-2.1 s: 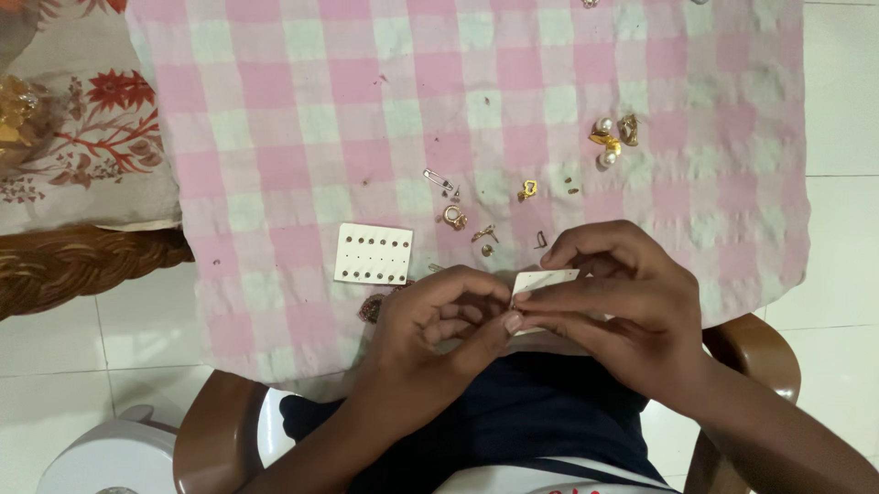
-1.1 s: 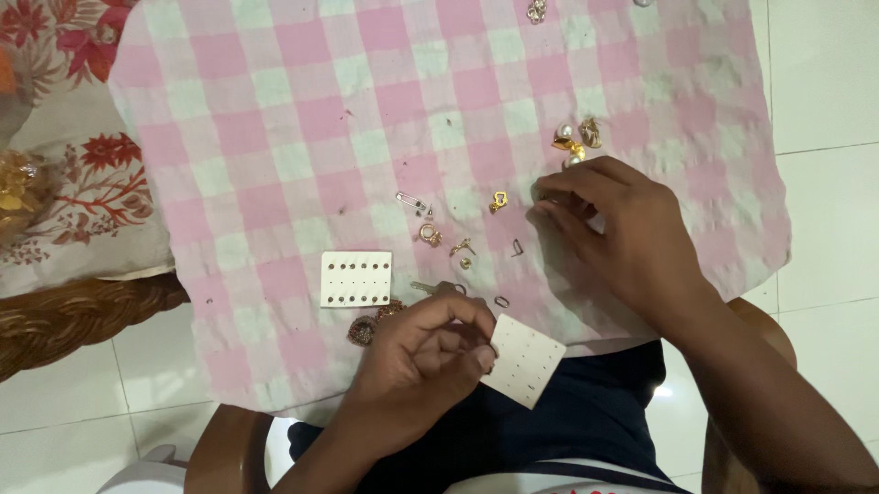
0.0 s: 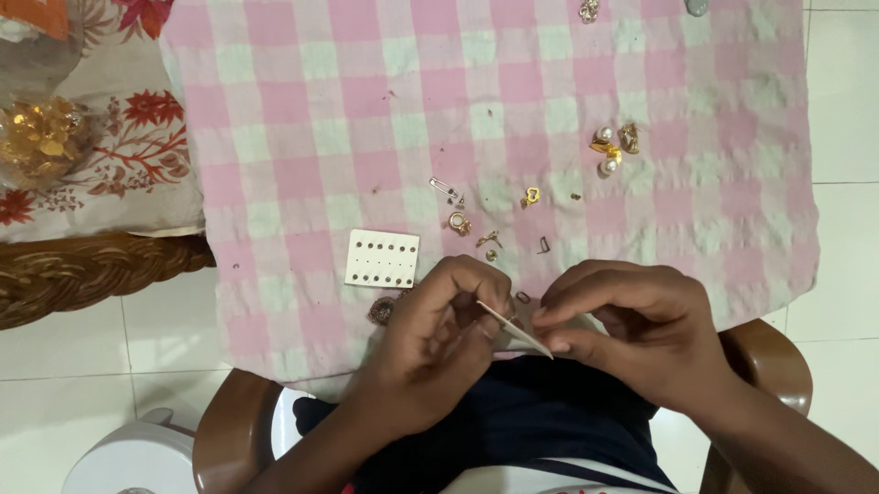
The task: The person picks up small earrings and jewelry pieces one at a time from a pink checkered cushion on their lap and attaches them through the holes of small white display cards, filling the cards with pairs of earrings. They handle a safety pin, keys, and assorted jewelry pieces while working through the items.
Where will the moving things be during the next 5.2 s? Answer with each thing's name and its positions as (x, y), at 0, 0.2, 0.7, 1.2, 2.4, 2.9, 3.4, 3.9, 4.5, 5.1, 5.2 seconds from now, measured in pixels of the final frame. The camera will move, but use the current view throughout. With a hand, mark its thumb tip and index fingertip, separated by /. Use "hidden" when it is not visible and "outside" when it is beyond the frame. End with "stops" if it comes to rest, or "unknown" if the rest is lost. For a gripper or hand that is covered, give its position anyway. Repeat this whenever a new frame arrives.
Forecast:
white perforated earring card: (516, 328) (514, 315) (526, 294) (515, 309) (535, 381) (549, 373) (550, 379) (542, 378) (416, 238) (399, 207) (389, 197)
left hand: (496, 331)/(503, 309) (494, 318)/(493, 294) (504, 320)/(508, 290) (490, 313)/(503, 291) (512, 334)/(533, 325) (511, 338)/(521, 322) (512, 344)/(517, 326) (507, 347)/(515, 323) (403, 253)/(390, 204) (397, 226)/(369, 192) (395, 226)/(365, 190)
right hand: (558, 344)/(546, 318) (556, 355)/(545, 311) (542, 316)/(547, 294) (553, 339)/(542, 310) (556, 327)/(541, 322) (546, 330)/(547, 312) (545, 348)/(540, 331) (542, 355)/(535, 339) (581, 204)/(583, 183) (572, 237)/(584, 218) (564, 247)/(573, 232)

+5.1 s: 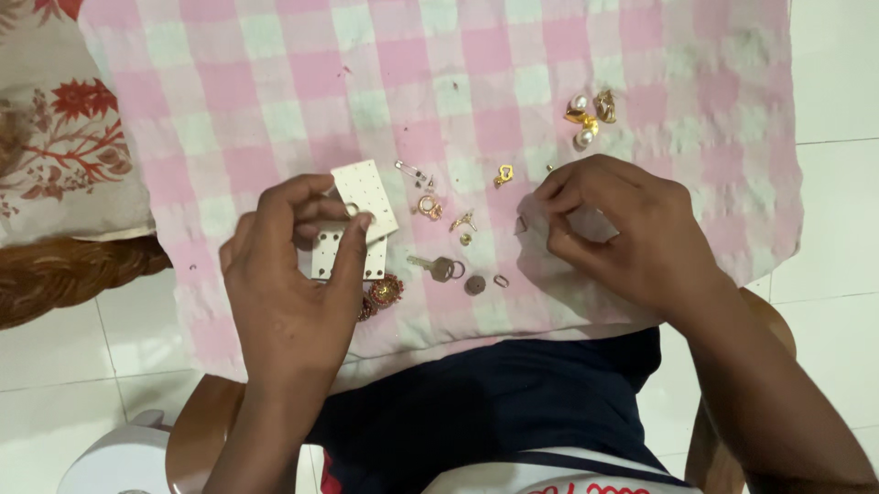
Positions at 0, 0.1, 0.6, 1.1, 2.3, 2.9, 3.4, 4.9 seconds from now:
white perforated earring card: (364, 202) (352, 191) (347, 196) (361, 199) (354, 270) (334, 186) (452, 226) (449, 256)
small oval hoop stud earring: (522, 224) (522, 224) hidden hidden hidden hidden (484, 273) (503, 294)
left hand: (362, 222)/(328, 186) (360, 222)/(324, 184) (356, 228)/(297, 161) (342, 218)/(318, 152) (354, 255)/(342, 230) (312, 220)/(305, 218) (430, 270)/(428, 259) (434, 282)/(442, 266)
right hand: (551, 224)/(562, 204) (544, 236)/(551, 220) (546, 255)/(526, 234) (552, 269)/(516, 244) (543, 269)/(540, 256) (545, 274)/(544, 264) (499, 292)/(509, 280) (506, 299)/(522, 296)

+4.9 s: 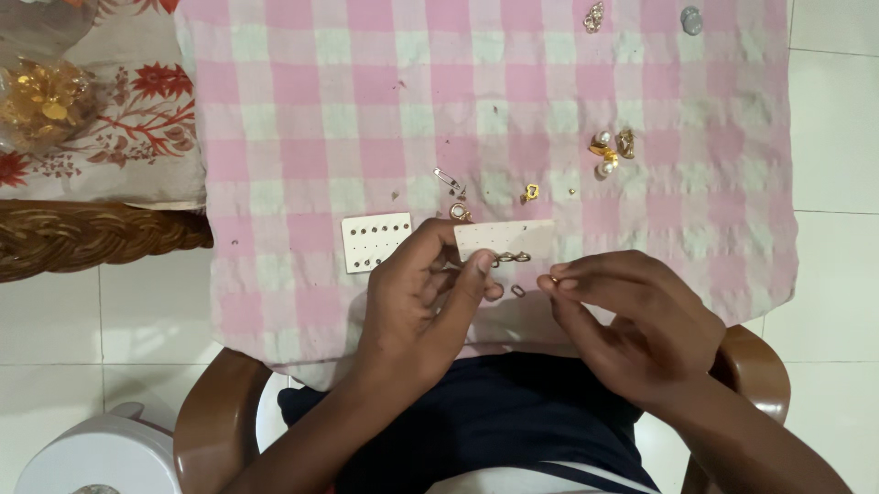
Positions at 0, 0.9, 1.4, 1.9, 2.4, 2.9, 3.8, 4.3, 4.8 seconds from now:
white perforated earring card: (504, 243) (501, 258) (534, 371) (551, 369) (553, 352) (551, 358) (545, 358) (542, 371) (493, 303)
left hand: (490, 265)/(496, 253) (481, 268)/(487, 257) (490, 337)/(526, 334) (502, 331)/(536, 327) (503, 318)/(534, 308) (527, 336)/(529, 321) (517, 335)/(526, 321) (520, 345)/(529, 321) (517, 327)/(523, 310)
right hand: (554, 286)/(574, 280) (581, 269)/(593, 250) (579, 326)/(576, 309) (557, 322)/(544, 324) (549, 316)/(542, 315) (542, 326)/(542, 326) (537, 338)/(529, 330) (536, 357)/(527, 344) (548, 320)/(531, 310)

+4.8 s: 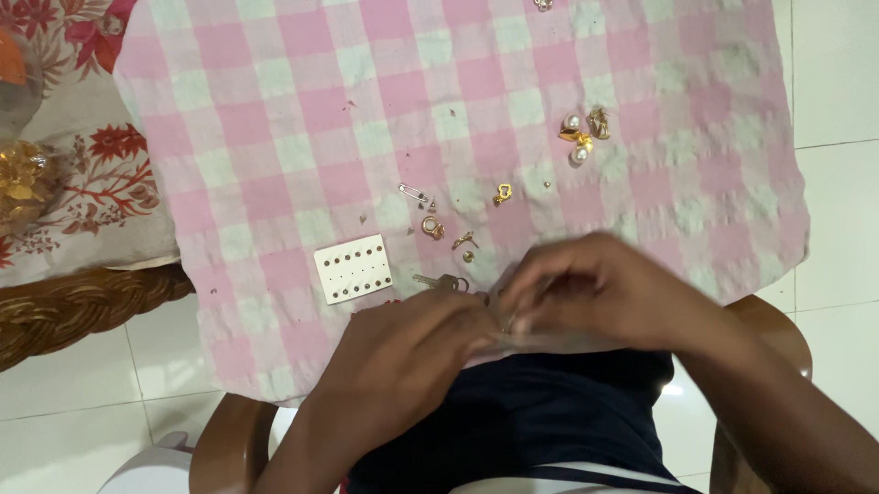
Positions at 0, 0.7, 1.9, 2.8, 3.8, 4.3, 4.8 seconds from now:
white perforated earring card: (461, 316) (385, 232) (379, 216) (462, 247) (477, 254) (419, 229) (417, 228)
small oval hoop stud earring: (501, 293) (501, 293) hidden (497, 285) (493, 270) hidden hidden
left hand: (485, 342)/(489, 323) (371, 257)/(351, 232) (360, 252)/(351, 238) (437, 290)/(432, 290) (461, 300)/(454, 297) (411, 274)/(405, 273) (401, 273)/(399, 270)
right hand: (527, 323)/(509, 314) (551, 203)/(550, 183) (513, 318)/(513, 300) (503, 301)/(500, 281) (502, 295)/(497, 274) (514, 264)/(512, 240) (483, 272)/(485, 242)

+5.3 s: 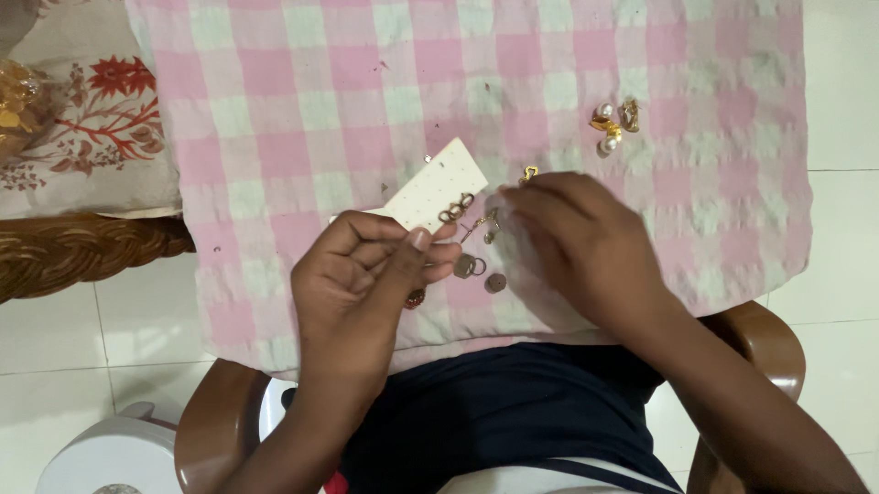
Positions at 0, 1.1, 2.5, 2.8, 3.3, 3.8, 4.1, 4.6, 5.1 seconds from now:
white perforated earring card: (435, 191) (467, 210) (497, 237) (482, 235) (452, 244) (512, 288) (556, 378) (559, 384) (581, 378)
left hand: (419, 236)/(414, 236) (439, 255)/(434, 249) (481, 285)/(475, 265) (460, 273)/(458, 262) (430, 261)/(435, 251) (470, 284)/(489, 268) (493, 337)/(523, 332) (498, 345)/(526, 343) (528, 357)/(544, 347)
right hand: (522, 221)/(509, 191) (500, 276)/(490, 261) (502, 276)/(519, 273) (520, 285)/(546, 257) (545, 243)/(541, 226) (553, 267)/(551, 250) (553, 316)/(544, 314) (543, 325)/(529, 334) (553, 348)/(542, 343)

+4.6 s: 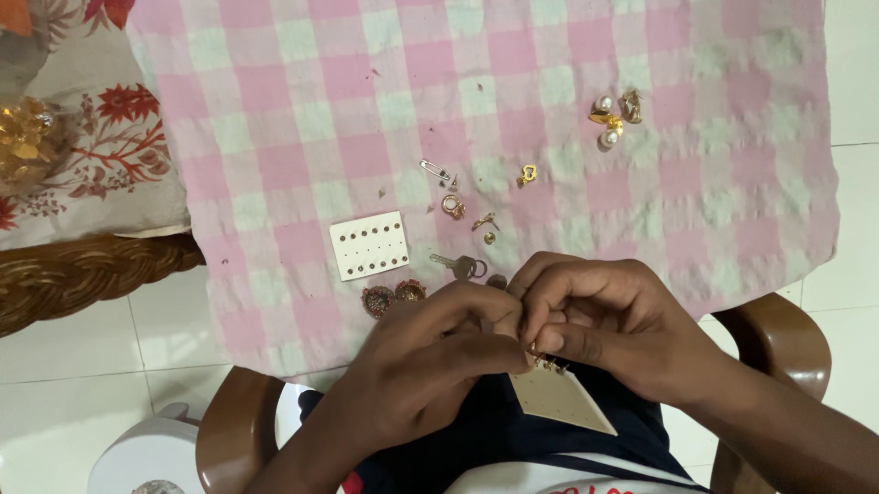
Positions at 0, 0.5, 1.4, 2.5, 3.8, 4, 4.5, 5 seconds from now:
white perforated earring card: (558, 395) (580, 389) (556, 378) (533, 307) (505, 344) (510, 342) stops
left hand: (497, 355)/(521, 354) (527, 367)/(539, 357) (501, 382)/(508, 372) (505, 373)/(500, 310) (472, 342)/(487, 311) (471, 344)/(485, 315) (476, 349)/(494, 320) (473, 345)/(485, 316)
right hand: (542, 334)/(529, 343) (556, 356)/(543, 351) (546, 362)/(518, 354) (538, 327)/(522, 299) (538, 352)/(546, 323) (541, 342)/(556, 311) (561, 321)/(550, 311) (547, 354)/(566, 310)

